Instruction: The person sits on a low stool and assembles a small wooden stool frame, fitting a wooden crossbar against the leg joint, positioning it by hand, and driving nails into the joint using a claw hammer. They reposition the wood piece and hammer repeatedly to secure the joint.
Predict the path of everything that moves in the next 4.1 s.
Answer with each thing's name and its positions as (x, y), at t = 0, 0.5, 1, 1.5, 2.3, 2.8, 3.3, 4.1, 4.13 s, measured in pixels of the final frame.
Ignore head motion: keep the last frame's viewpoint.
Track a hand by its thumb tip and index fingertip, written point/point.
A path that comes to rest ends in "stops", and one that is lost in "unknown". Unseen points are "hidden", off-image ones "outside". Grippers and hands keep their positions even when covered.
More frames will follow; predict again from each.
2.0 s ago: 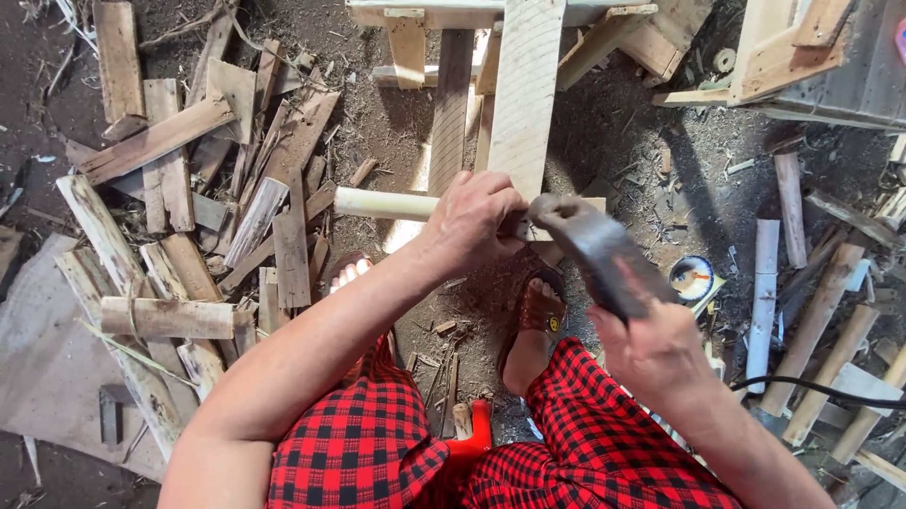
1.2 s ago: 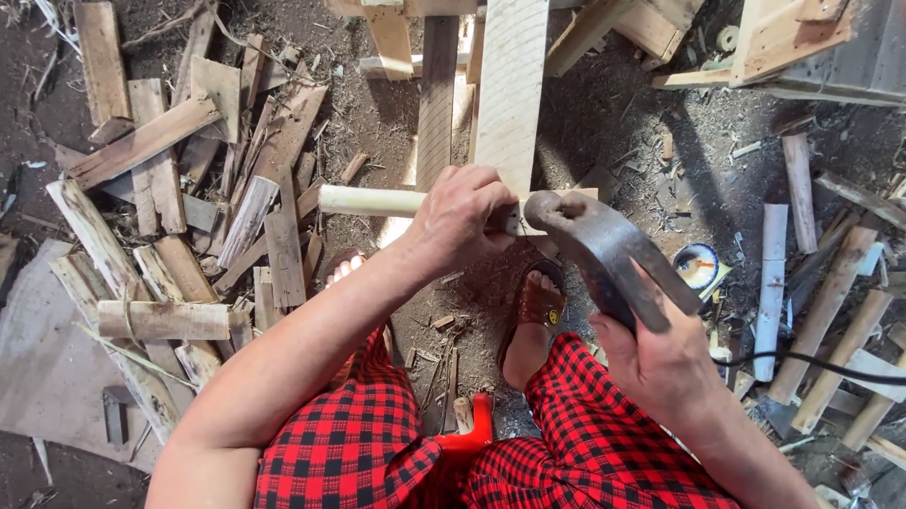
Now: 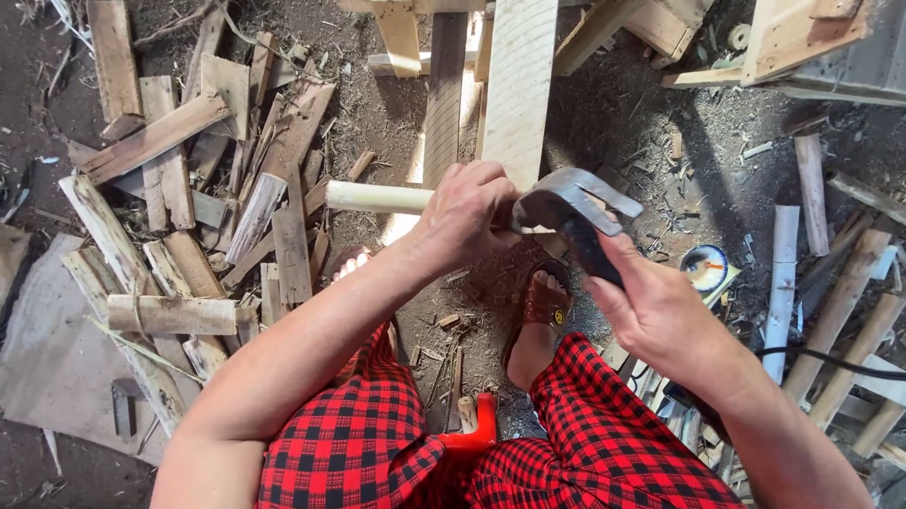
claw hammer with black handle: (595, 254) (638, 239) (619, 240) (610, 236) hidden hidden (614, 332) stops
short flat wooden block: (555, 212) (556, 215) (546, 211) (561, 210) (546, 217) (551, 212) (544, 213) (530, 226) (529, 226)
left hand: (511, 227)/(510, 206) (510, 229)/(513, 202) (509, 236)/(510, 202) (512, 235)/(516, 203) (506, 235)/(527, 199) (530, 237)/(522, 221) (516, 245)/(522, 197) (522, 231)/(524, 210) (522, 232)/(524, 209)
right hand: (591, 285)/(582, 228) (627, 266)/(628, 175) (581, 268)/(622, 224) (601, 254)/(623, 225) (530, 224)/(533, 199) (534, 225)/(534, 201) (532, 225)/(536, 199) (522, 236)/(540, 219) (521, 238)/(539, 218)

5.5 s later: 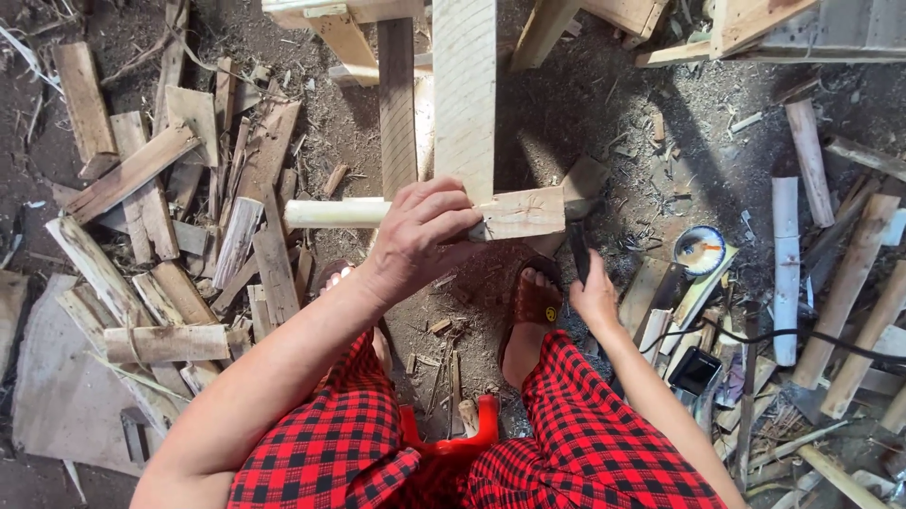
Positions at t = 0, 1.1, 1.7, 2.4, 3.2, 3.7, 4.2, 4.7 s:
claw hammer with black handle: (580, 257) (582, 269) (616, 249) (585, 266) (594, 267) (590, 250) (610, 230) (580, 246)
short flat wooden block: (518, 213) (492, 220) (512, 219) (488, 224) (498, 225) (493, 222) (505, 214) (508, 217)
left hand: (485, 242)/(480, 219) (478, 240)/(470, 210) (473, 237)/(466, 204) (467, 230)/(459, 208) (468, 238)/(462, 208) (462, 230)/(460, 207) (469, 239)/(461, 204) (468, 234)/(452, 216)
right hand: (576, 283)/(584, 252) (560, 317)/(557, 235) (567, 300)/(577, 199) (560, 313)/(572, 234) (561, 317)/(579, 228) (550, 312)/(559, 254) (544, 273)/(541, 185) (538, 287)/(522, 215)

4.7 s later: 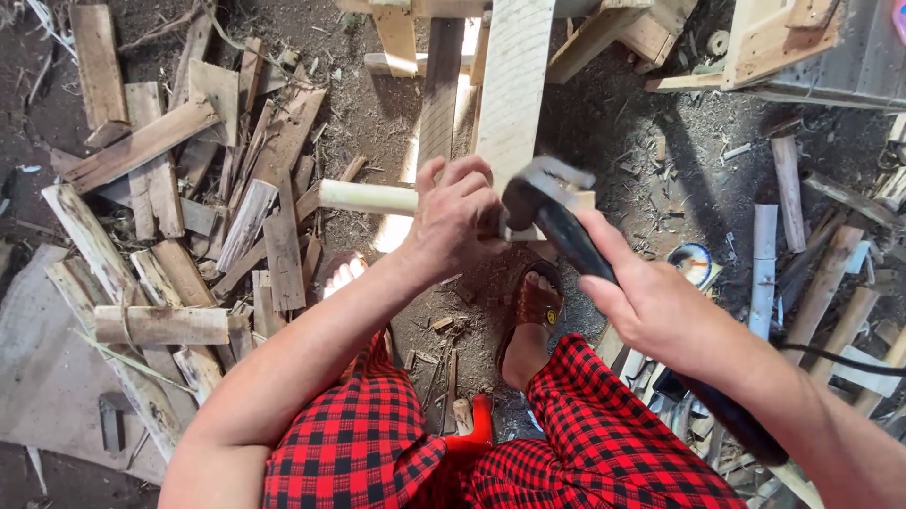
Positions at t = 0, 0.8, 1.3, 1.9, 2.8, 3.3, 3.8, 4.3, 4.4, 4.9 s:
claw hammer with black handle: (587, 254) (571, 291) (571, 291) (571, 291) (595, 284) (579, 264) (579, 269) (602, 304) (608, 297) (590, 262)
short flat wooden block: (545, 219) (621, 266) (765, 398) (594, 267) (564, 236) (557, 233) (568, 229) (578, 223) (571, 221) (564, 230)
left hand: (502, 233)/(492, 214) (579, 255)/(582, 252) (794, 403)/(777, 401) (612, 270)/(590, 261) (571, 233)/(559, 222) (561, 234)/(555, 220) (568, 226)/(566, 208) (577, 224)/(570, 214) (571, 222)/(565, 213) (566, 233)/(559, 221)
right hand: (584, 284)/(569, 216) (628, 302)/(640, 233) (725, 412)/(742, 377) (626, 286)/(636, 268) (629, 282)/(639, 261) (607, 264)/(620, 236) (608, 273)/(621, 242) (621, 292)/(636, 267) (625, 283)/(642, 259) (618, 262)/(631, 229)

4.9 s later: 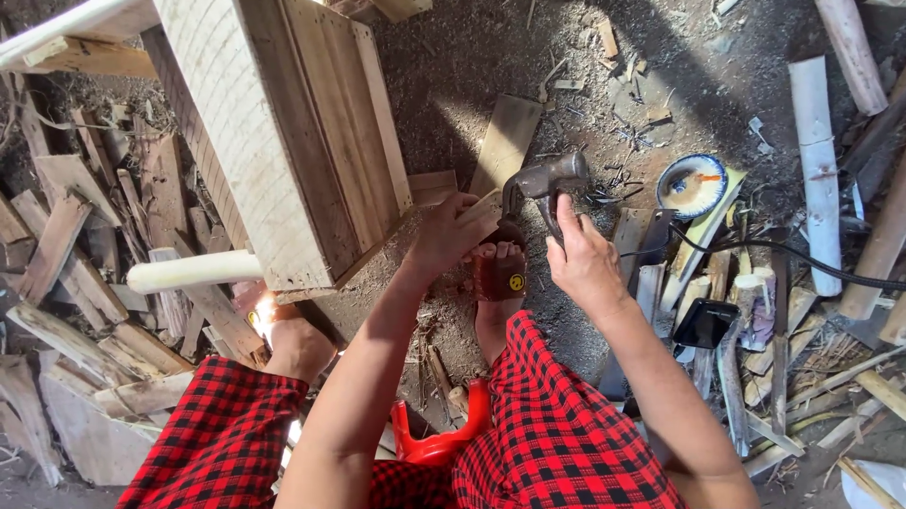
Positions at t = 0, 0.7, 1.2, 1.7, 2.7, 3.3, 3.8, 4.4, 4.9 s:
claw hammer with black handle: (558, 219) (569, 253) (566, 245) (597, 251) (526, 206) (557, 224) (598, 232) (567, 201) (549, 211)
short flat wooden block: (481, 215) (488, 184) (499, 210) (488, 211) (483, 206) (482, 206) (481, 193) (498, 205) (500, 201)
left hand: (479, 222)/(477, 202) (482, 187)/(485, 170) (492, 224)/(497, 186) (481, 209)/(478, 199) (470, 198)/(472, 194) (470, 199)/(470, 194) (473, 202)/(473, 176) (484, 217)/(482, 210) (495, 214)/(490, 207)
right hand: (551, 241)/(560, 194) (554, 273)/(571, 230) (554, 256)/(570, 216) (575, 253)/(578, 242) (509, 211)/(509, 169) (533, 235)/(541, 202) (570, 244)/(602, 202) (564, 225)/(574, 184) (557, 252)/(554, 211)

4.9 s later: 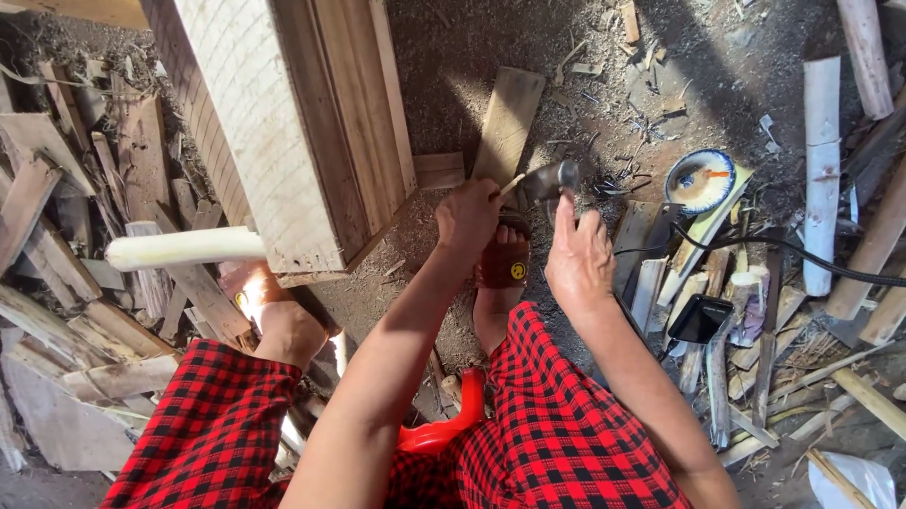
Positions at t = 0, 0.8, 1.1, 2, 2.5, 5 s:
claw hammer with black handle: (561, 201) (571, 263) (565, 257) (537, 264) (596, 353) (572, 296)
short flat wooden block: (507, 188) (513, 212) (525, 212) (529, 217) (528, 202) (528, 195)
left hand: (501, 201)/(496, 194) (526, 185)/(515, 200) (542, 194)/(539, 190) (543, 198)/(540, 197) (533, 185)/(532, 186) (545, 306)/(536, 318)
right hand: (567, 243)/(567, 200) (552, 286)/(577, 238) (544, 283)/(566, 235) (548, 298)/(559, 258) (576, 389)/(602, 341) (613, 123)/(609, 125)

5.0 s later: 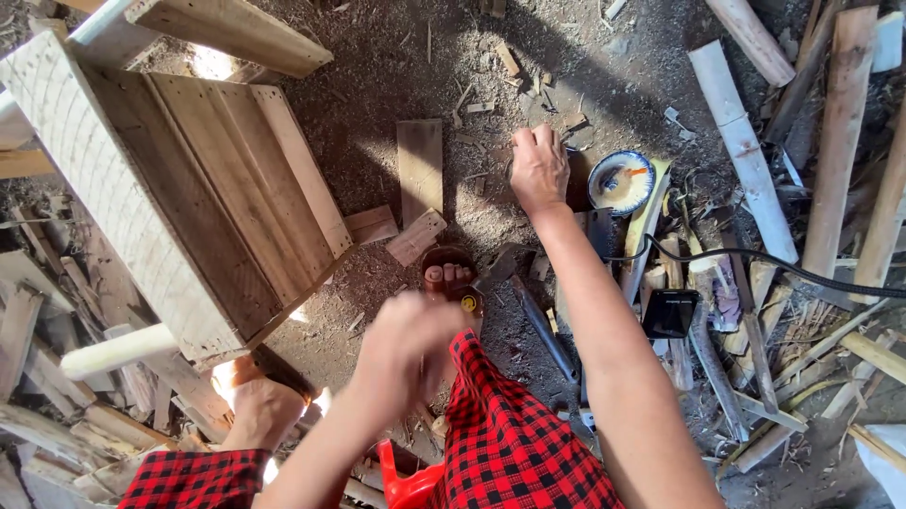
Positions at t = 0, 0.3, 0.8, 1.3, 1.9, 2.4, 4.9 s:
short flat wooden block: (416, 236) (426, 228) (412, 242) (405, 304) (386, 309) (345, 332) (256, 298)
left hand: (449, 336)/(452, 349) (427, 248)/(423, 221) (413, 277)/(413, 234) (399, 328)/(404, 287) (387, 319)/(372, 289) (238, 410)/(240, 374) (250, 291)/(244, 300)
right hand: (524, 145)/(520, 147) (564, 112)/(558, 106) (547, 115)/(555, 105) (537, 172)/(521, 156) (457, 259)/(450, 228) (393, 348)/(360, 299) (262, 317)/(239, 323)

